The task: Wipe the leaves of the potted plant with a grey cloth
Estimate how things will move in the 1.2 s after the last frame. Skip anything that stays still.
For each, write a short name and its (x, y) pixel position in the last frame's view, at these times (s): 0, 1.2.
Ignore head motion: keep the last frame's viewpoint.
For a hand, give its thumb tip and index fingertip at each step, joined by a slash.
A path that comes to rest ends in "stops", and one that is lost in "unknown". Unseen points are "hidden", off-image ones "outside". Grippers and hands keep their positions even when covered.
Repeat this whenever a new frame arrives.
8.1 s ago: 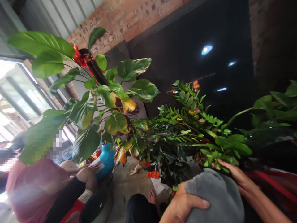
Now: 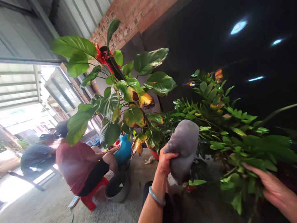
grey cloth: (183, 149) (183, 181)
left hand: (178, 157)/(177, 148) (177, 171)/(173, 173)

